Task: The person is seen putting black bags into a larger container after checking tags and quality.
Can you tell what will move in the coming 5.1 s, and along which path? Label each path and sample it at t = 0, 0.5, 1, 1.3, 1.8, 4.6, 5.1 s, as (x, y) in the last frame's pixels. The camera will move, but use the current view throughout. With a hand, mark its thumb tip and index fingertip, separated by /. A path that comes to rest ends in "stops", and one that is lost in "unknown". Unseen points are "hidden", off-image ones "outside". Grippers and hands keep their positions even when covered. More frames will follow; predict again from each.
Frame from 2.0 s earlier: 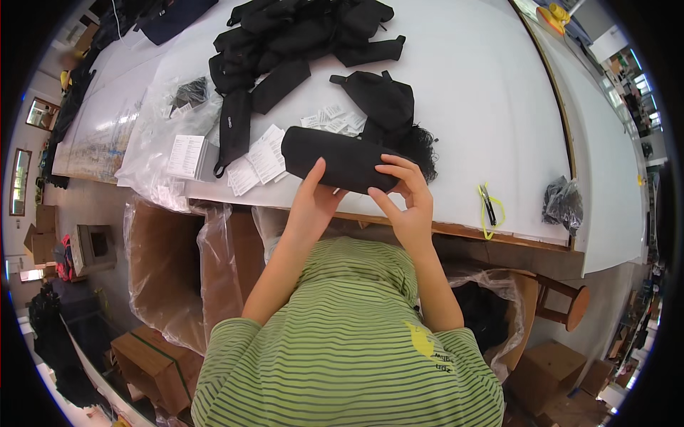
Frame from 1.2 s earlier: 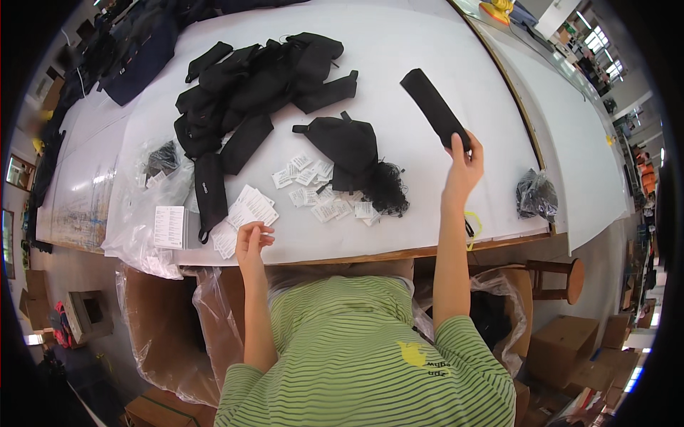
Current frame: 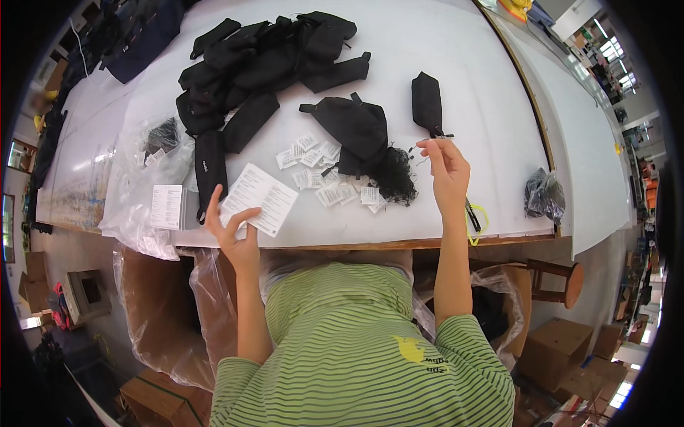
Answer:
folded black and white hang tag: (260, 199) (307, 223) (324, 217) (326, 236) (348, 240) (318, 256) (352, 252)
thin black tag string: (423, 158) (439, 201) (418, 200) (400, 218) (379, 220) (323, 240) hidden
left hand: (250, 218)/(253, 209) (278, 226)/(293, 221) (314, 228)/(305, 203) (309, 234)/(316, 230) (334, 250)/(341, 233) unknown
right hand: (427, 143)/(421, 145) (452, 211)/(457, 205) (418, 210)/(423, 206) (402, 227)/(406, 227) (350, 241)/(354, 240) (333, 250)/(331, 256) (379, 240)/(377, 245)

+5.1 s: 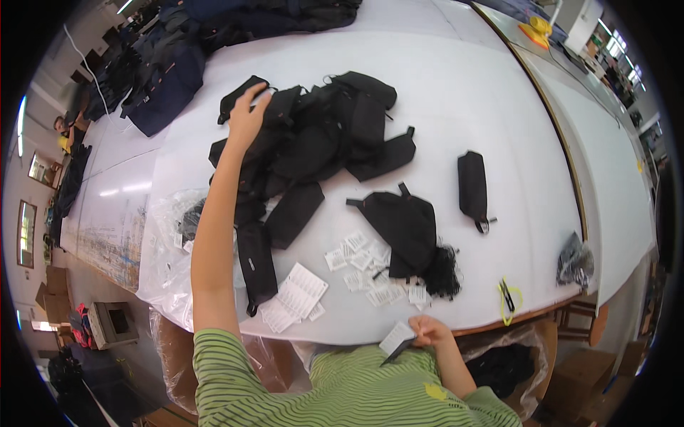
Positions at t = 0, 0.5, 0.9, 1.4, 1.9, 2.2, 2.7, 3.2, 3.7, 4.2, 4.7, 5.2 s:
black zip pouch: hidden hidden hidden (298, 225) (298, 225) (298, 225) (292, 215) (346, 275) (345, 284) (349, 296) stops
folded black and white hang tag: (398, 342) (398, 343) (393, 336) (389, 337) (393, 337) (393, 339) (392, 336) (399, 322) (407, 304) (403, 333) (407, 356) (410, 364)
pile of black pouches: (305, 137) (309, 144) (323, 171) stops
thin black tag string: hidden hidden hidden hidden hidden hidden hidden (387, 302) (385, 318) (389, 321) (401, 331) (404, 341)
left hand: (264, 95)/(260, 84) (305, 125)/(297, 125) (333, 158)/(320, 157) outside unknown
right hand: (422, 327)/(420, 329) (418, 333)/(410, 341) (416, 323)/(414, 327) (412, 321)/(410, 325) (415, 320)/(414, 322) (413, 320)/(412, 322) (412, 314)/(409, 317) (394, 306)/(393, 306) (390, 320)/(390, 317) (414, 309)/(418, 305) (411, 327)/(411, 321) (410, 341)/(411, 334)

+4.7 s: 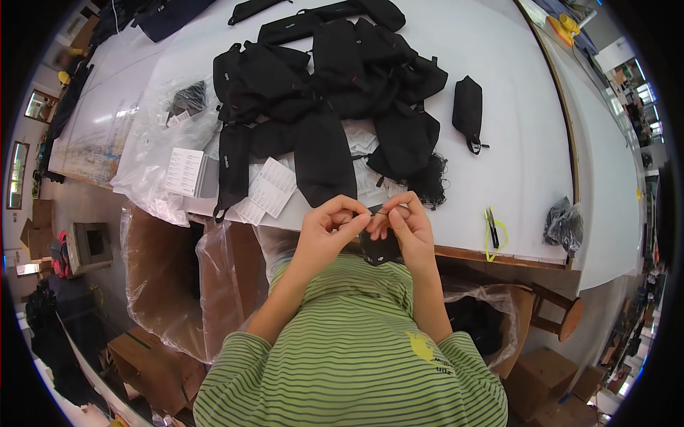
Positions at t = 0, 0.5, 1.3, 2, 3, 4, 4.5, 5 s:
black zip pouch: (324, 160) (324, 160) (343, 200) (345, 192) (359, 194) (358, 207) (361, 204) (363, 200)
folded black and white hang tag: (379, 248) (382, 259) (397, 239) (417, 226) (436, 219) (451, 184) (452, 178) (451, 184)
thin black tag string: (376, 213) (378, 226) (402, 240) (398, 224) (419, 216) (416, 218) (428, 214) hidden
left hand: (365, 219)/(364, 215) (373, 231)/(370, 230) (339, 184)/(365, 177) (332, 202)/(337, 189) (345, 199)/(346, 191) (348, 216)/(346, 207) stops
right hand: (389, 211)/(389, 205) (385, 225)/(388, 220) (414, 238)/(416, 231) (436, 244)/(437, 239) (432, 221)/(443, 213) (454, 183)/(439, 184) (463, 177)/(449, 183) (459, 175)/(451, 174)

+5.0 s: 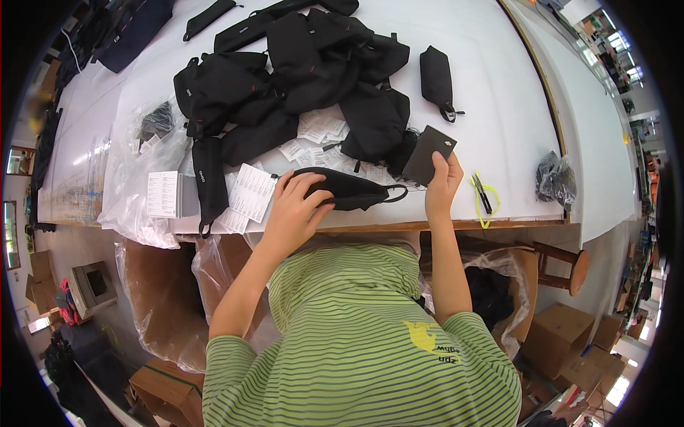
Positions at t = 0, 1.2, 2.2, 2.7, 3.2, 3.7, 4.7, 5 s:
black zip pouch: (340, 189) (325, 190) (327, 194) (290, 177) (332, 212) (298, 187) (293, 186) (296, 182)
left hand: (330, 207)/(328, 198) (288, 148)/(294, 135) (313, 184)/(303, 175) (294, 180)/(290, 166) (338, 206)/(342, 193) (292, 173)/(307, 170) (285, 167)/(298, 165) (284, 161)/(299, 163)
right hand: (435, 145)/(426, 146) (350, 206)/(372, 198) (356, 193)/(364, 183) (346, 188)/(345, 195) (358, 152)/(364, 140) (332, 215)/(338, 206) (337, 237)/(340, 227) (335, 242)/(337, 233)

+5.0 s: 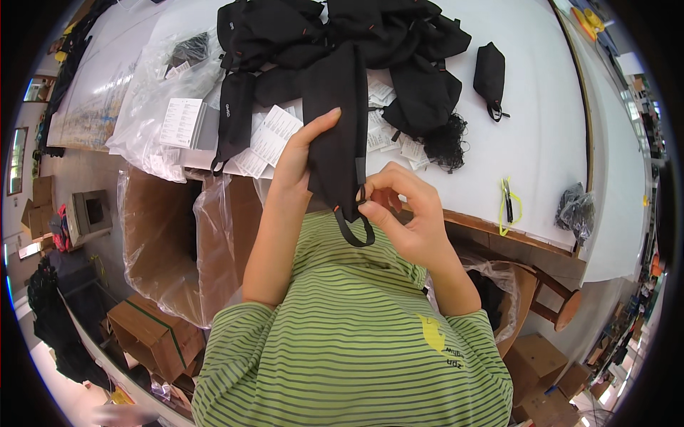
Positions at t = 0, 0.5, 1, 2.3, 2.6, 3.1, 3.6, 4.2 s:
black zip pouch: (337, 130) (342, 126) (357, 144) (500, 85) (497, 80) (500, 81) stops
folded black and white hang tag: hidden hidden hidden (281, 130) (281, 130) (281, 130) (283, 129) (270, 104)
thin black tag string: hidden hidden hidden hidden hidden hidden (457, 121) (492, 118)
left hand: (325, 110)/(340, 116) (306, 121)/(330, 110) (310, 146)/(302, 120) (291, 154)/(302, 153) (297, 154)/(308, 154) (297, 158)/(306, 156) (294, 149)/(284, 128) (263, 127)/(267, 112)
right hand: (363, 205)/(368, 196) (359, 198)/(372, 167) (407, 159)/(412, 145) (509, 93)/(510, 97) (507, 89)/(511, 88) (512, 95)/(514, 94) (457, 125)/(462, 124) (503, 113)/(505, 117)

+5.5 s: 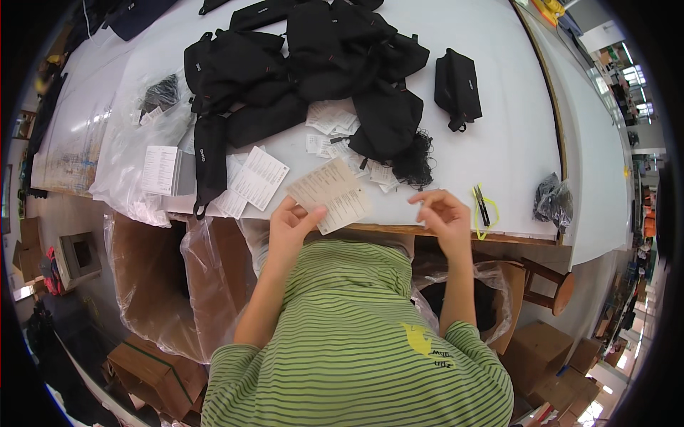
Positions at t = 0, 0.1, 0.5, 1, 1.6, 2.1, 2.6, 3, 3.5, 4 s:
folded black and white hang tag: (329, 195) (337, 199) (356, 229) (360, 263) (350, 256) (353, 232) (341, 222) (342, 222) (340, 242) (356, 237)
thin black tag string: (419, 206) (389, 216) (371, 225) (360, 251) (372, 243) (370, 217) (363, 208) (355, 207) (350, 213) (367, 199)
left hand: (323, 211)/(312, 183) (333, 214)/(325, 191) (336, 226)/(331, 191) (345, 238)/(346, 229) (327, 215)/(338, 211) (350, 223)/(351, 207) (351, 223)/(345, 204) (350, 224)/(349, 200) (333, 217)/(338, 213) (335, 140)/(336, 134)
right hand: (419, 210)/(421, 208) (391, 215)/(395, 212) (375, 230)/(381, 224) (366, 261)/(371, 252) (370, 252)/(377, 245) (358, 215)/(364, 208) (357, 211)/(360, 210) (356, 212)/(363, 210) (347, 216)/(346, 219) (373, 209)/(369, 218)

